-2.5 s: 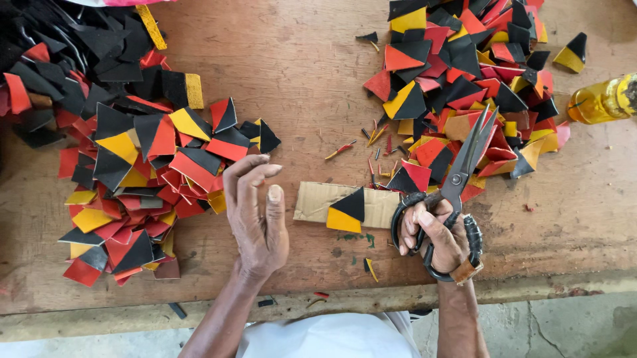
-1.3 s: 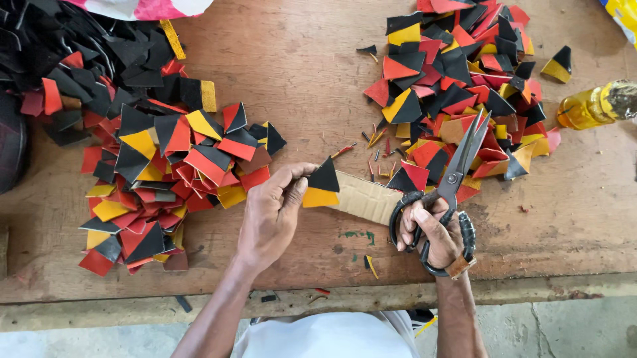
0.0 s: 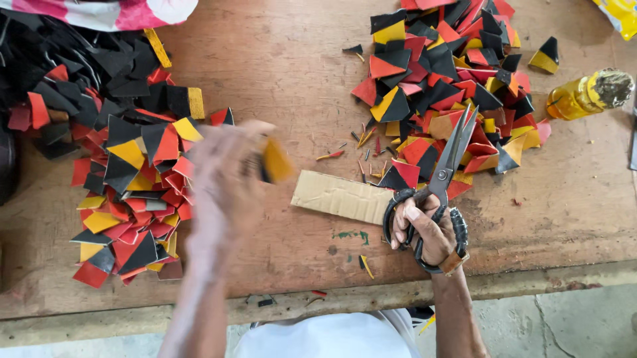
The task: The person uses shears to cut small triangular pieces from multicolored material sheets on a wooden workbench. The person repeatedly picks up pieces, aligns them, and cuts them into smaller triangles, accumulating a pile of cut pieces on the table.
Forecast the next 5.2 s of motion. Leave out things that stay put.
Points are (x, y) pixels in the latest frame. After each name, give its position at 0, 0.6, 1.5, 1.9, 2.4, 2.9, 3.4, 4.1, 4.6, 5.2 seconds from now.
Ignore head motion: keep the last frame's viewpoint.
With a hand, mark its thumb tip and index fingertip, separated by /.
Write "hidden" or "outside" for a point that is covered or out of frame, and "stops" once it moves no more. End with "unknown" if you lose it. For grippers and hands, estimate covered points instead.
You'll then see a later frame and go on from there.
large metal shears: (442, 176) (447, 187) (447, 181) (448, 182) (443, 177) (427, 144) (432, 143) (442, 169) (403, 184) (421, 182)
yellow and black piece: (274, 161) (221, 131) stops
crimson and black piece: (400, 176) (396, 177) (343, 167) (343, 165) (351, 186) (360, 189) (358, 185) (346, 208) (339, 198) (332, 213)
left hand: (261, 154)/(273, 128) (389, 180)/(392, 168) (330, 166)/(333, 150) (338, 186)/(336, 148) (336, 198)/(342, 148) (338, 202)/(338, 167) (335, 194)/(337, 169) (332, 212)/(333, 194) (342, 206)/(335, 189) (325, 219)/(337, 198)
right hand: (414, 209)/(409, 216) (413, 221)/(412, 223) (413, 214)/(411, 215) (414, 214)/(413, 219) (393, 209)/(404, 205) (372, 185)/(393, 178) (374, 182)/(390, 178) (396, 201)/(405, 200) (362, 217)/(381, 208) (382, 212)/(397, 209)

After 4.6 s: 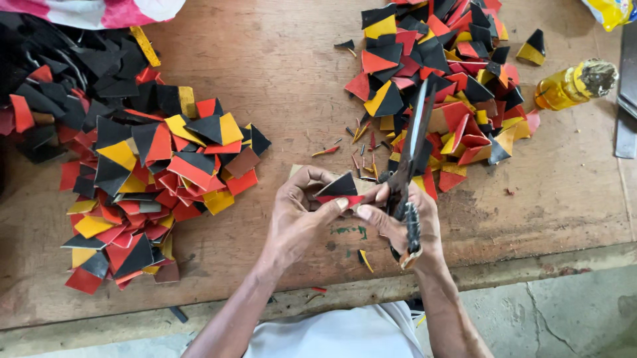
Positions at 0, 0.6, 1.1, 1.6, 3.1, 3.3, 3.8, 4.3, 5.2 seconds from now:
large metal shears: (403, 175) (421, 173) (409, 177) (405, 182) (484, 173) (484, 174) (480, 174) (481, 172) (455, 176)
cardboard strip: (336, 189) (336, 189) (342, 192) (341, 194) (345, 191) (346, 170) (364, 177) (350, 211) (350, 211)
crimson and black piece: (339, 192) (336, 206) (334, 201) (336, 196) (335, 201) (298, 198) (186, 113) stops
red and black piece: (415, 149) (415, 149) (415, 149) (415, 149) (415, 149) (415, 149) (415, 149) (421, 153) (375, 199)
yellow and black piece: hidden hidden hidden hidden (403, 167) (403, 167) (403, 167) (403, 174) (403, 189)
left hand: (344, 199)/(337, 182) (328, 212)/(340, 191) (324, 199)/(336, 177) (326, 188)/(327, 179) (328, 207)/(331, 184) (298, 185)/(309, 174) (342, 186)/(354, 147) (411, 162)/(425, 126) (361, 198)/(361, 186)
right hand: (364, 209)/(382, 200) (384, 203)/(398, 200) (389, 205)/(399, 199) (384, 204)/(396, 197) (429, 204)/(441, 201) (429, 203)/(441, 201) (428, 203)/(438, 201) (427, 204)/(440, 202) (402, 207)/(421, 195)

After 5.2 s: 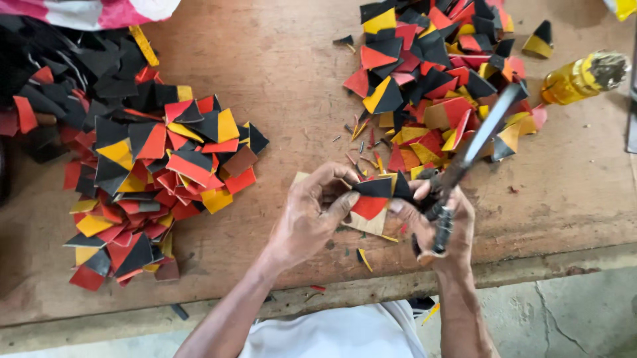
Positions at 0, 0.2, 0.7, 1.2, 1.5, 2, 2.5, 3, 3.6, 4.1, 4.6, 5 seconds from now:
large metal shears: (453, 174) (455, 169) (408, 205) (406, 187) (405, 186) (403, 186) (402, 187) (403, 185) (403, 186) (442, 190) (421, 194) (417, 178)
cardboard strip: (344, 211) (344, 211) (348, 210) (336, 198) stops
red and black piece: (371, 197) (353, 195) (343, 205) (330, 204) (333, 208) (335, 207) (327, 207) (329, 208) (325, 202) (327, 202) stops
yellow and black piece: (400, 187) (419, 172) stops
left hand: (355, 196)/(355, 184) (337, 192)/(342, 180) (323, 220)/(329, 182) (319, 230)/(312, 192) (307, 234)/(317, 183) (319, 231)/(319, 188) (317, 226)/(315, 189) (325, 230)/(311, 192) (329, 229)/(311, 180) (327, 229)/(310, 180) (336, 229)/(310, 186) (327, 232)/(319, 182)
right hand: (398, 205)/(418, 193) (432, 179)/(443, 177) (405, 223)/(406, 218) (389, 216)/(397, 201) (386, 213)/(395, 198) (388, 215)/(395, 195) (387, 215)/(395, 196) (386, 215)/(394, 196) (388, 214)/(396, 199) (413, 221)/(418, 221) (397, 230)/(402, 229) (395, 216)/(402, 204)

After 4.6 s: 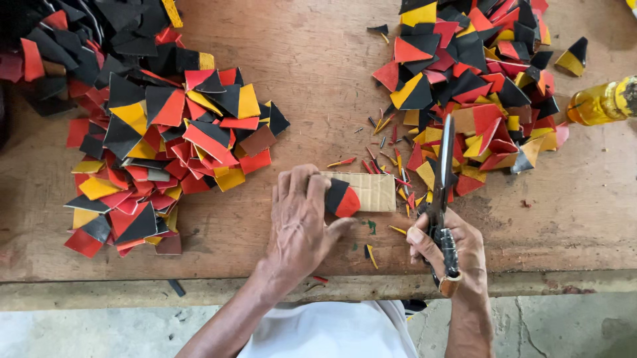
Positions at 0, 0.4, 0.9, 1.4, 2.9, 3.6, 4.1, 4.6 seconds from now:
large metal shears: (440, 199) (439, 182) (420, 183) (421, 180) (422, 178) (429, 168) (474, 155) (477, 157)
cardboard strip: (352, 192) (355, 193) (351, 192) (352, 192) (350, 193) (343, 183) stops
left hand: (350, 224)/(330, 178) (340, 227)/(341, 175) (339, 224)/(333, 173) (338, 223)/(336, 158) (335, 227)/(338, 160) (287, 171)/(281, 162) (296, 165)/(291, 153) (294, 168)/(288, 150)
right hand: (411, 232)/(415, 232) (410, 217)/(419, 207) (400, 209)/(409, 199) (401, 207)/(411, 197) (401, 205)/(412, 198) (408, 201)/(418, 194) (436, 194)/(442, 190) (439, 195)/(444, 190)

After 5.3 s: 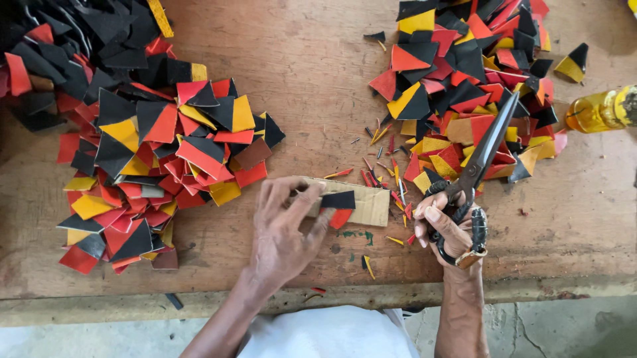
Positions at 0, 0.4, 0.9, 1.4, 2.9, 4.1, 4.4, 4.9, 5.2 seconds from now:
large metal shears: (469, 176) (471, 176) (464, 184) (471, 185) (425, 190) (426, 185) (416, 183) (431, 181) (434, 181)
cardboard strip: (343, 201) (341, 203) (341, 206) (341, 206) (341, 206) (349, 216) (347, 221) (342, 215) (347, 213)
red and black piece: (338, 208) (343, 211) (224, 150) (227, 145) stops
yellow and black piece: (408, 102) (408, 102) (408, 102) (411, 106) (364, 163) (337, 199) (344, 222) (336, 219) (334, 216)
left hand: (326, 214)/(319, 186) (331, 219)/(336, 205) (249, 159)/(241, 136) (399, 121)/(410, 99) (366, 170)/(376, 158) (333, 230)/(332, 177) (325, 243)/(342, 192) (326, 245)/(335, 187) (345, 255)/(337, 193)
right hand: (434, 211)/(437, 208) (433, 213)/(438, 210) (430, 216)/(432, 215) (430, 219)/(437, 216) (435, 224)/(448, 224) (401, 219)/(406, 212) (394, 216)/(399, 210) (407, 212)/(409, 207) (409, 211)/(413, 208)

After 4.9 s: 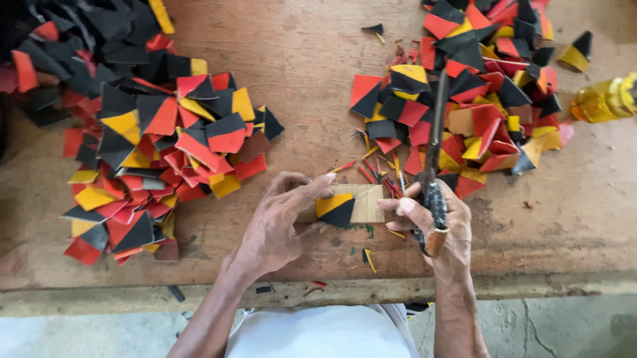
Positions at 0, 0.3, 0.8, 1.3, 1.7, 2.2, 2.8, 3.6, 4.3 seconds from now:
large metal shears: (431, 167) (435, 167) (416, 164) (414, 165) stops
yellow and black piece: (335, 210) (335, 206) (330, 203) (320, 199) (321, 210) (320, 214) (318, 220) (321, 205) (319, 211)
left hand: (324, 233)/(331, 173) (343, 242)/(334, 178) (329, 243)/(320, 183) (324, 233)/(319, 192) (319, 236)/(316, 174) (325, 244)/(315, 176) (332, 250)/(307, 199) (323, 231)/(304, 186) (313, 236)/(306, 196)
right hand: (407, 200)/(409, 195) (410, 199)/(413, 196) (394, 199)/(399, 195) (390, 201)/(398, 196) stops

